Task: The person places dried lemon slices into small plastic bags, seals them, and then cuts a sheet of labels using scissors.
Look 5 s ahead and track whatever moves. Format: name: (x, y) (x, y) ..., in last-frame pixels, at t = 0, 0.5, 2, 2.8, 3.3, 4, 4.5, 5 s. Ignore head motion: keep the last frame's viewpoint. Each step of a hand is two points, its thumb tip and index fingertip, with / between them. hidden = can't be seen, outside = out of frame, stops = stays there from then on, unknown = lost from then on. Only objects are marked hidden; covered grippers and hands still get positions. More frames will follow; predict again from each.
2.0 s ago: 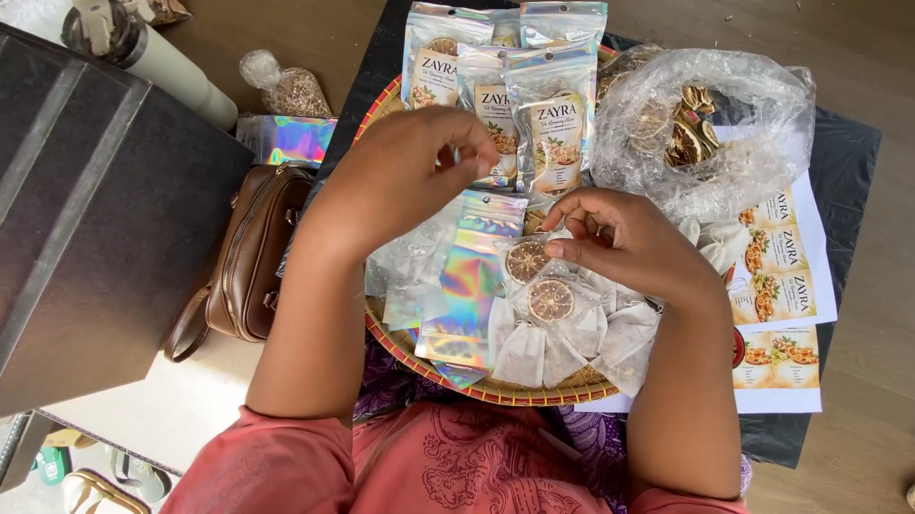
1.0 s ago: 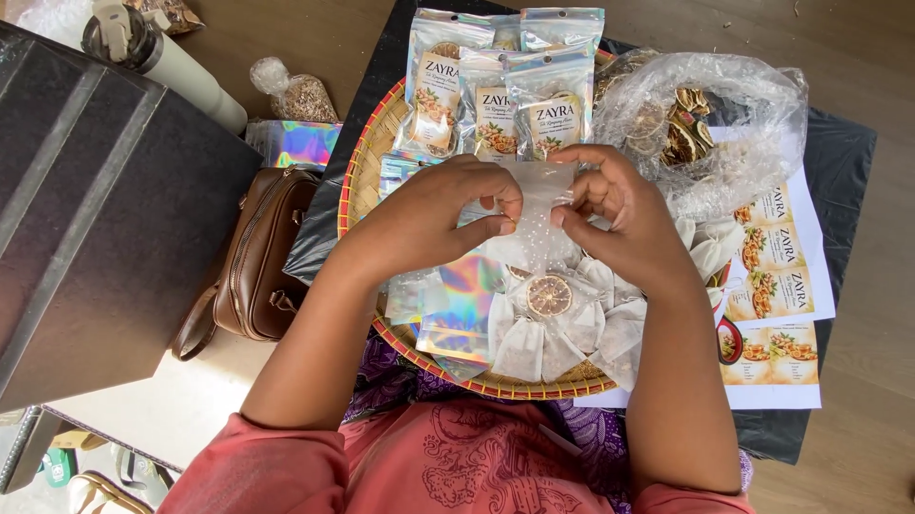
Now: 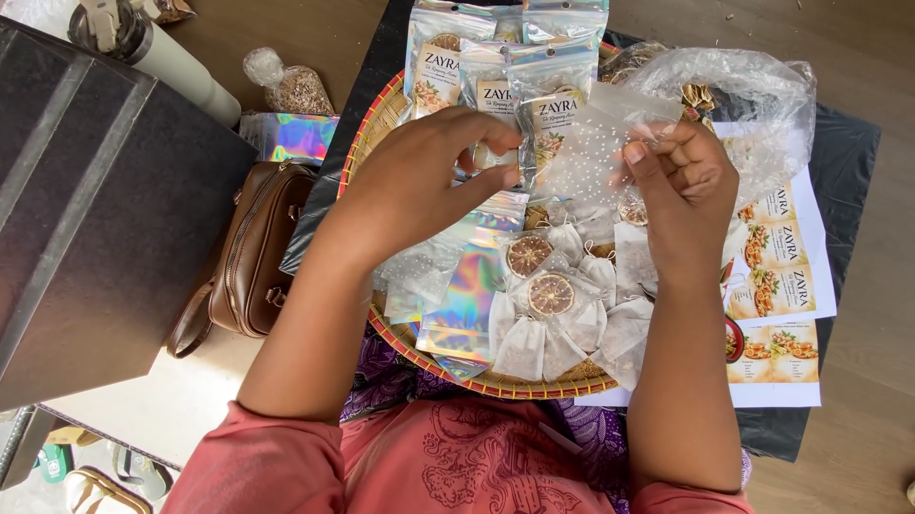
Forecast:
small clear dotted plastic bag: (606, 143) (632, 140) (630, 149) (623, 121) (623, 125) (620, 149) (611, 178) (624, 167)
white tea bag: hidden hidden hidden (653, 263) (645, 266) (693, 146) (619, 172) (602, 169)
left hand: (507, 177)/(507, 150) (627, 124)/(606, 137) (614, 144)/(619, 137) (601, 129)/(593, 131) (601, 131)/(592, 136) (606, 151)/(600, 151) (623, 198)/(636, 146) (618, 184)/(639, 130)
right hand: (634, 150)/(647, 135) (643, 156)/(677, 128) (630, 153)/(640, 158) (658, 248)/(651, 236) (643, 263)/(644, 249) (699, 147)/(769, 148) (631, 173)/(670, 163) (622, 173)/(628, 150)

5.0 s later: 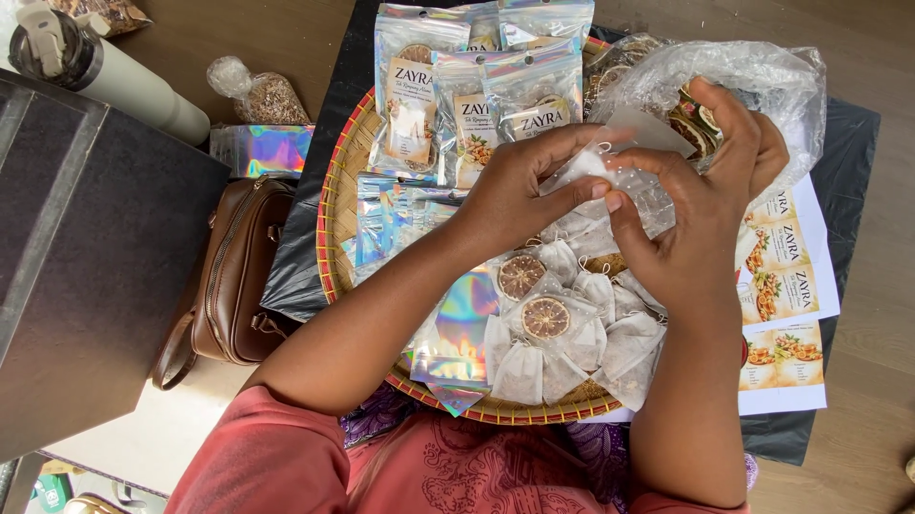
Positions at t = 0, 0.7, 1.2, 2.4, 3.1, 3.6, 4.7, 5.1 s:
small clear dotted plastic bag: (608, 178) (603, 195) (603, 181) (608, 168) (578, 124) (618, 217) (614, 209) (605, 180)
white tea bag: (583, 183) (583, 201) (589, 187) (585, 182) (563, 142) (591, 225) (587, 218) (584, 191)
left hand: (603, 196)/(622, 137) (595, 167)/(618, 159) (610, 204)/(611, 174) (596, 177)/(594, 170) (560, 137)/(560, 119) (598, 226)/(640, 185) (604, 217)/(635, 154) (595, 189)/(605, 153)
right hand: (605, 185)/(611, 159) (582, 189)/(615, 194) (614, 172)/(626, 174) (608, 178)/(625, 176) (761, 126)/(773, 113) (631, 184)/(644, 138) (654, 193)/(679, 116) (665, 175)/(677, 106)

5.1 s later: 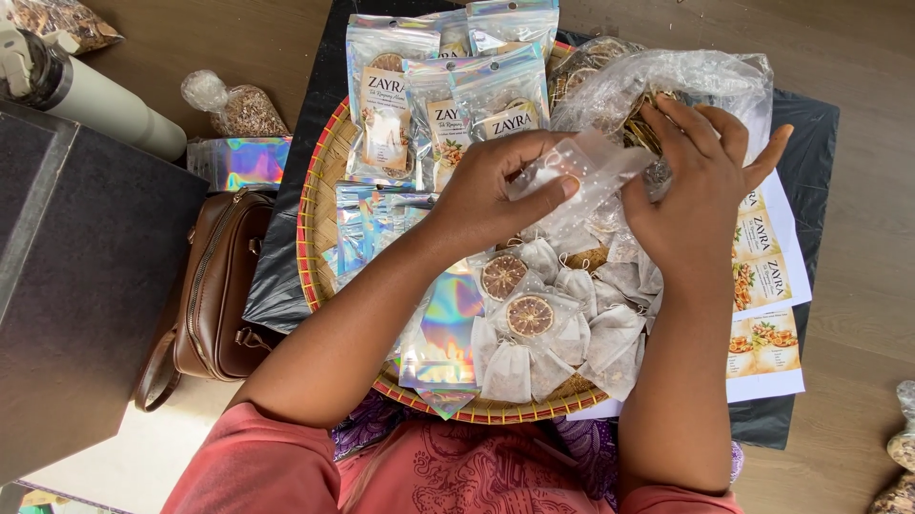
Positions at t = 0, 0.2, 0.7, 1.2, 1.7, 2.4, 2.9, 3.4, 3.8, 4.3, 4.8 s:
small clear dotted plastic bag: (578, 180) (571, 147) (569, 176) (572, 169) (567, 165) (572, 169) (573, 171) (582, 170) (583, 176) (585, 151) (595, 145)
white tea bag: (558, 191) (554, 163) (554, 185) (558, 175) (559, 169) (564, 172) (562, 177) (563, 178) (563, 184) (569, 148) (573, 145)
dried lemon slice: (650, 117) (658, 114) (635, 147) (623, 149) (630, 137) (628, 144) (616, 154) (603, 154) (604, 169) (610, 158) (616, 143)
left hand: (568, 189)/(577, 154) (557, 162)/(550, 154) (573, 187)/(565, 175) (574, 188)/(573, 162) (569, 182)/(572, 142) (570, 184)/(575, 142) (573, 193)/(582, 144) (575, 194)/(583, 142) (584, 208)/(602, 144) (563, 171)/(573, 145) (546, 143)/(545, 168)
right hand: (636, 174)/(643, 107) (663, 139)/(675, 128) (651, 157)/(680, 140) (637, 159)/(670, 142) (632, 159)/(647, 161) (626, 156)/(654, 151) (620, 157)/(650, 150) (571, 184)/(614, 148) (599, 180)/(630, 167) (622, 181)/(623, 180) (631, 171)/(655, 144)

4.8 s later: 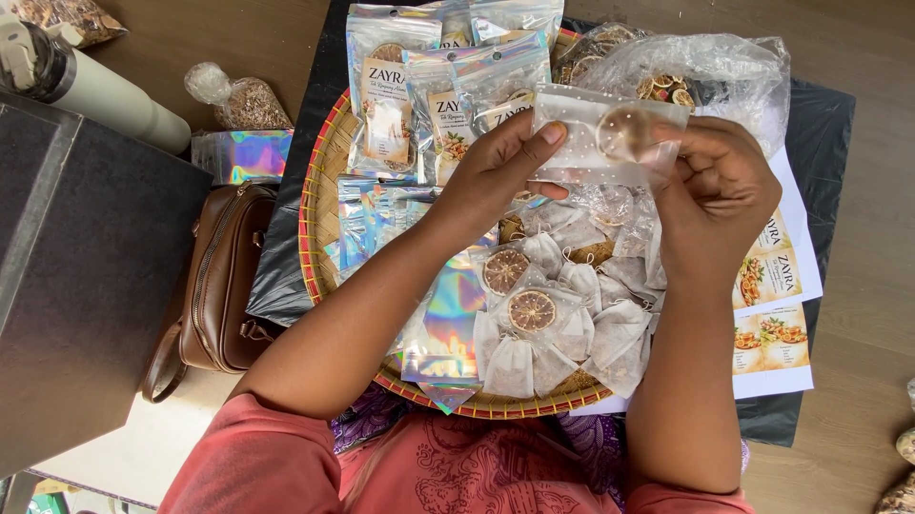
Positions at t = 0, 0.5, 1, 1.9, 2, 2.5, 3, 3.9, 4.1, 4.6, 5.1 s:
small clear dotted plastic bag: (603, 137) (593, 136) (605, 146) (585, 163) (584, 160) (583, 165) (583, 182) (578, 167) (578, 167) (573, 167) (570, 164)
white tea bag: (580, 137) (573, 135) (578, 152) (573, 177) (575, 174) (568, 176) (573, 189) (572, 176) (571, 177) (566, 177) (565, 167)
dried lemon slice: (625, 134) (606, 142) (605, 158) (579, 181) (579, 178) (573, 175) (574, 183) (565, 175) (566, 177) (560, 177) (561, 164)
left hand: (553, 134)/(551, 161) (554, 140)/(564, 136) (572, 172)/(580, 144) (576, 179)/(582, 149) (579, 181)/(584, 141) (586, 186)/(593, 138) (584, 195)/(598, 146) (561, 140)/(584, 132) (563, 144)/(575, 126) (559, 140)/(572, 117) (553, 135)/(562, 111)
right hand: (640, 163)/(665, 136) (661, 169)/(654, 128) (632, 144)/(639, 135) (593, 174)/(618, 150) (592, 174)/(617, 152) (595, 172)/(620, 167) (593, 185)/(600, 161) (628, 151)/(669, 98) (627, 155)/(708, 84) (621, 171)/(702, 85) (611, 168)/(684, 93)

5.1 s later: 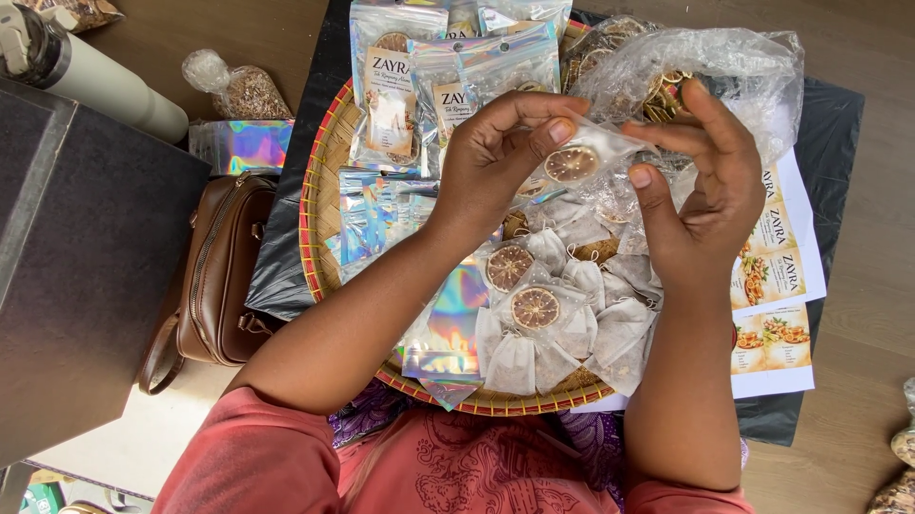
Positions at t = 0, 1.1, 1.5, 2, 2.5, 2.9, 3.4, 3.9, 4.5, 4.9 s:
small clear dotted plastic bag: (580, 163) (600, 165) (602, 158) (596, 184) (585, 198) (592, 170) (602, 161) (596, 153) (591, 176) (601, 164)
white tea bag: (576, 166) (595, 178) (594, 172) (588, 195) (579, 205) (588, 175) (596, 172) (592, 162) (590, 177) (601, 164)
dried lemon slice: (572, 163) (595, 181) (593, 175) (586, 194) (578, 204) (586, 178) (595, 175) (586, 163) (588, 176) (606, 170)
left hand: (564, 133)/(574, 109) (577, 146)/(576, 97) (574, 146)/(552, 108) (578, 153)/(568, 93) (581, 156)/(579, 94) (573, 144)/(560, 83) (573, 150)/(567, 134) (565, 135)/(575, 114) (573, 143)/(571, 135) (608, 187)/(597, 87)
right hand: (622, 167)/(699, 92) (661, 144)/(742, 110) (636, 161)/(698, 131) (616, 194)/(652, 174) (622, 197)/(619, 192) (636, 156)/(645, 149) (649, 153)/(690, 153) (629, 165)/(655, 133) (637, 156)/(642, 147) (629, 167)/(648, 139)

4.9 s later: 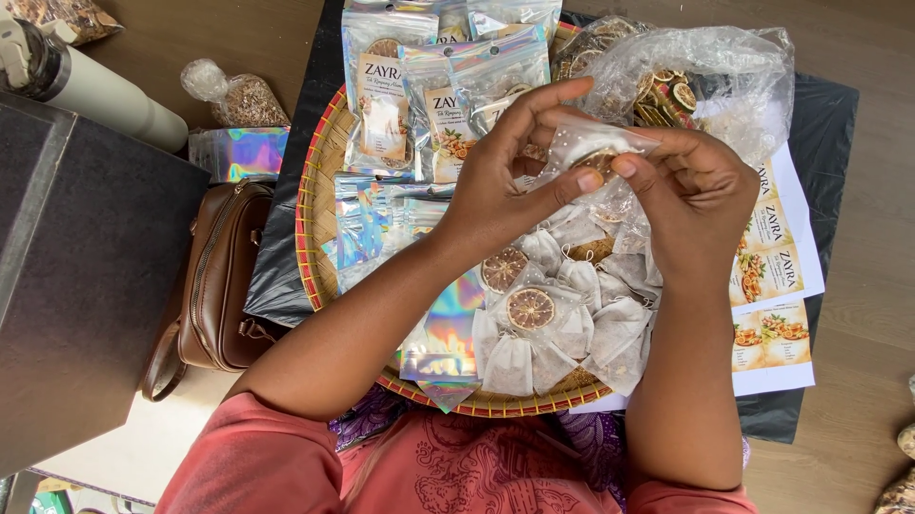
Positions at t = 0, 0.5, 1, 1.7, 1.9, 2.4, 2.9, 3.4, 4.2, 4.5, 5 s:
small clear dotted plastic bag: (589, 163) (595, 160) (592, 169) (585, 174) (586, 176) (583, 173) (581, 174) (579, 173) (595, 159) (595, 163) (638, 158)
white tea bag: (589, 163) (594, 165) (590, 171) (584, 176) (585, 178) (581, 175) (580, 176) (578, 175) (592, 163) (592, 167) (635, 161)
dried lemon slice: (595, 168) (593, 166) (590, 169) (584, 173) (586, 178) (580, 176) (579, 175) (577, 175) (592, 163) (592, 167) (639, 162)
left hand: (596, 186)/(582, 86) (591, 181)/(581, 132) (569, 147)/(576, 104) (561, 141)/(548, 150) (583, 169)/(588, 115) (571, 154)/(573, 148) (567, 137)/(587, 132) (557, 138)/(557, 156) (576, 160)/(568, 152) (577, 160)/(572, 143) (542, 119)/(560, 76)
right hand: (618, 165)/(636, 137) (627, 159)/(635, 141) (624, 150)/(629, 152) (620, 151)/(633, 161) (619, 157)/(634, 165) (610, 164)/(629, 171) (610, 165)/(632, 172) (610, 166)/(632, 174) (614, 162)/(625, 167) (609, 158)/(623, 171) (660, 159)/(675, 133)

